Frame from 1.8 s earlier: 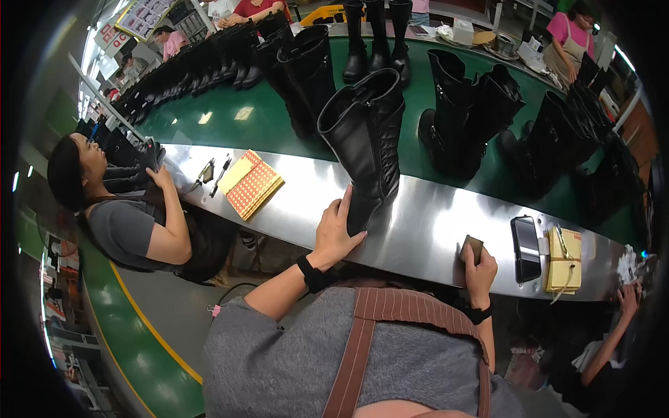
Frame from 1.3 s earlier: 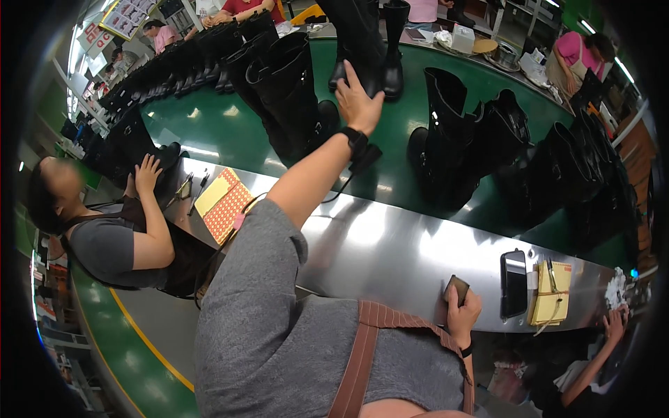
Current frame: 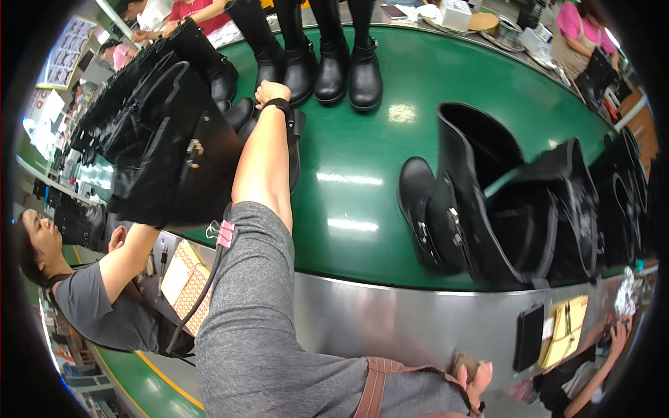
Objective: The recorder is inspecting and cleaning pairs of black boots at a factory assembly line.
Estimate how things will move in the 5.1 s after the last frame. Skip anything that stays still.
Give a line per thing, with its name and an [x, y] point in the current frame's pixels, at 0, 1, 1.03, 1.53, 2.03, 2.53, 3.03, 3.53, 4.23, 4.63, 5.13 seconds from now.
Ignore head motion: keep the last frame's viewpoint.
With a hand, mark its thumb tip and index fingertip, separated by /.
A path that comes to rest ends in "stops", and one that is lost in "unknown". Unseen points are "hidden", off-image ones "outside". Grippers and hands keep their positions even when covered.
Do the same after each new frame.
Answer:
small olive cleaning block: [465, 366] [594, 318] [593, 314] [587, 304] hidden hidden hidden hidden hidden hidden hidden
left hand: [273, 86]/[268, 82] [335, 317]/[341, 308] [335, 321]/[341, 311] [326, 323]/[327, 311] [355, 287]/[361, 278] [352, 278]/[363, 266] [357, 281]/[369, 269] [359, 281]/[370, 269] [345, 274]/[364, 261] [344, 278]/[364, 267] [349, 265]/[358, 249]
right hand: [460, 369]/[466, 364] [593, 320]/[601, 316] [593, 316]/[601, 312] [585, 306]/[594, 303] [552, 327]/[548, 314] [513, 323]/[508, 314] [508, 323]/[506, 314] [507, 324]/[506, 314] [500, 329]/[498, 322] [504, 337]/[492, 340] [500, 316]/[494, 319]

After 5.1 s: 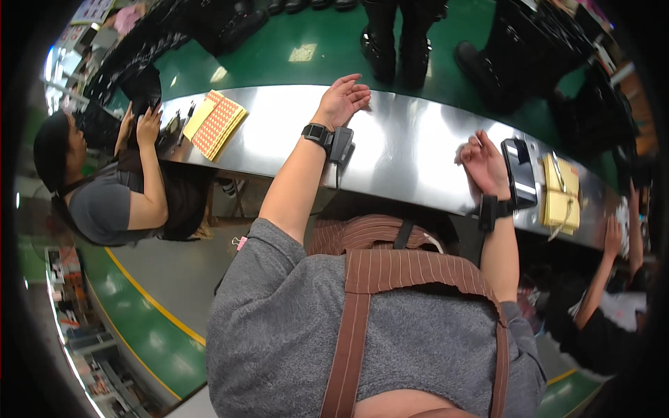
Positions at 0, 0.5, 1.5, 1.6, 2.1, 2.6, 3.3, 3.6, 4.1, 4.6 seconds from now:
tall black quilted boot: [380, 37] [380, 37] [382, 5] outside [358, 71] [352, 52] [353, 81] [342, 59] [320, 84] [338, 72]
tall black quilted boot: [417, 40] [417, 40] [408, 5] outside [480, 97] [508, 124] [513, 99] stops
left hand: [351, 80]/[358, 77] [358, 101]/[362, 93] [408, 28]/[395, 21] [401, 18]/[389, 18] [385, 136]/[396, 99] [352, 98]/[249, 44] [298, 188]/[342, 160] [349, 94]/[245, 54] [361, 151]/[352, 135] [370, 152]/[359, 128]
right hand: [484, 134]/[477, 134] [486, 128]/[479, 121] [475, 140]/[468, 137] [450, 144]/[457, 125] [432, 141]/[446, 121] [455, 162]/[477, 146] [386, 49]/[371, 60] [393, 97]/[405, 70] [373, 143]/[376, 158] [387, 54]/[389, 99]

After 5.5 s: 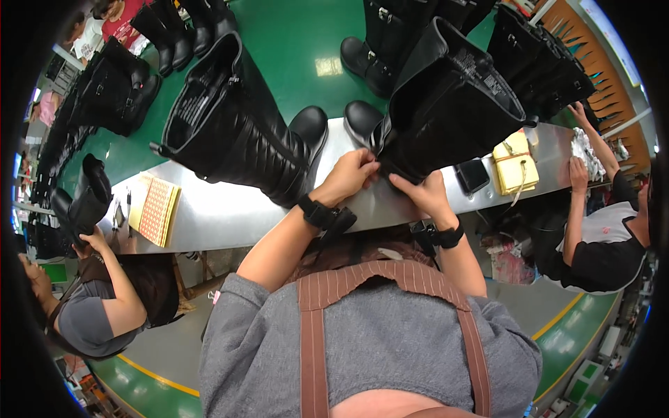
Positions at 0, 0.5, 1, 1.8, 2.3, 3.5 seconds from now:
tall black quilted boot: [246, 131] [246, 131] [246, 131] [255, 151] [261, 172] [277, 96]
tall black quilted boot: [439, 110] [436, 112] [431, 116] [418, 134] [433, 163] [353, 83]
left hand: [378, 165]/[376, 167] [396, 142]/[393, 164] [314, 223]/[304, 229] [294, 164]/[314, 150] [315, 175]/[312, 146] [250, 162]/[278, 143]
right hand: [393, 178]/[397, 162] [394, 180]/[398, 163] [394, 189]/[395, 158] [397, 163]/[367, 155] [393, 166]/[389, 135] [395, 135]/[370, 130]

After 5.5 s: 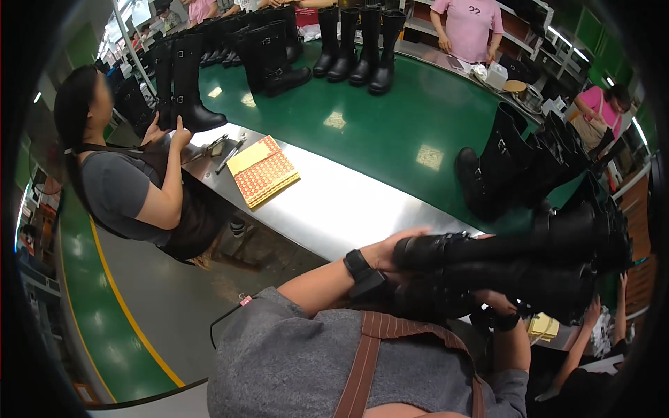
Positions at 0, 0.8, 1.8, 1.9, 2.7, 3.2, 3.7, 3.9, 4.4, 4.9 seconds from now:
tall black quilted boot: [502, 249] [442, 171] [438, 55] [430, 77] stops
tall black quilted boot: [502, 287] [474, 193] [437, 68] [438, 80] stops
tall black quilted boot: [493, 167] [493, 167] [493, 167] [493, 167] [493, 167] [489, 156] [503, 169] [485, 198] [453, 213] [380, 187]
tall black quilted boot: hidden hidden [511, 160] [511, 160] [511, 160] [516, 156] [511, 187] [496, 210] [501, 228] [529, 247]
left hand: [431, 229]/[446, 243] [435, 260]/[438, 218] [437, 87]/[422, 72] [436, 96]/[421, 77] [447, 167]/[444, 153] [548, 176]/[543, 144] [531, 227]/[527, 223] [525, 276]/[527, 239] [447, 233]/[395, 181] [398, 243]/[397, 233]
right hand: [465, 276]/[458, 248] [428, 287]/[458, 248] [451, 296]/[455, 289] [451, 297]/[454, 290] [454, 284]/[457, 281] [452, 283]/[455, 280] [469, 273]/[512, 245] [473, 264]/[488, 243] [473, 268]/[484, 253] [491, 269]/[497, 265]

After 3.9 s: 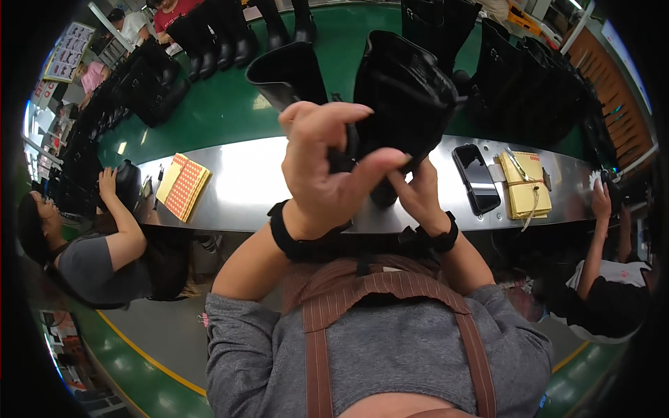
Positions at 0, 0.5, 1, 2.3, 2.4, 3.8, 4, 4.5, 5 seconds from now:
tall black quilted boot: [303, 99] [280, 134] [260, 146] [269, 140] [269, 140] [269, 140] [269, 140] [270, 157] [277, 157]
tall black quilted boot: [402, 104] [419, 120] [461, 126] [454, 135] [454, 135] [429, 127] [435, 126] [423, 147] [423, 148]
left hand: [405, 158]/[364, 111] [300, 156]/[190, 146] [305, 186]/[301, 178] [303, 199]/[280, 186] [296, 200]/[269, 190] [351, 210]/[342, 221] [304, 219]/[281, 215] [313, 181]/[319, 164] [318, 179]/[327, 162]
right hand: [389, 170]/[395, 141] [397, 174]/[403, 154] [423, 166]/[430, 159] [374, 205]/[388, 218] [387, 213]/[403, 225] [396, 195]/[411, 173] [403, 199]/[410, 172] [411, 174]/[397, 162] [406, 182]/[382, 171]

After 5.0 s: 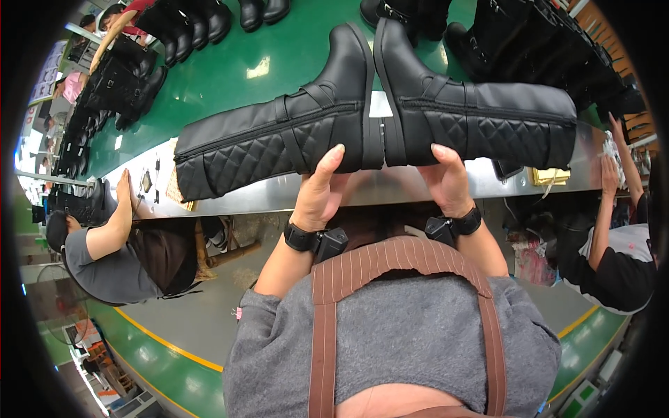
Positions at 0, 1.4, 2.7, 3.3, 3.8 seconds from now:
tall black quilted boot: [293, 131] [332, 71] [313, 53] [311, 52] [312, 76]
tall black quilted boot: [460, 115] [418, 64] [408, 39] [401, 39] [404, 64]
left hand: [341, 151]/[349, 130] [299, 127]/[323, 110] [300, 138]/[308, 118] [303, 141]/[307, 123] [296, 135]/[301, 117]
right hand: [438, 150]/[410, 138] [456, 118]/[429, 105] [444, 120]/[415, 112] [438, 122]/[418, 117] [441, 118]/[418, 112]

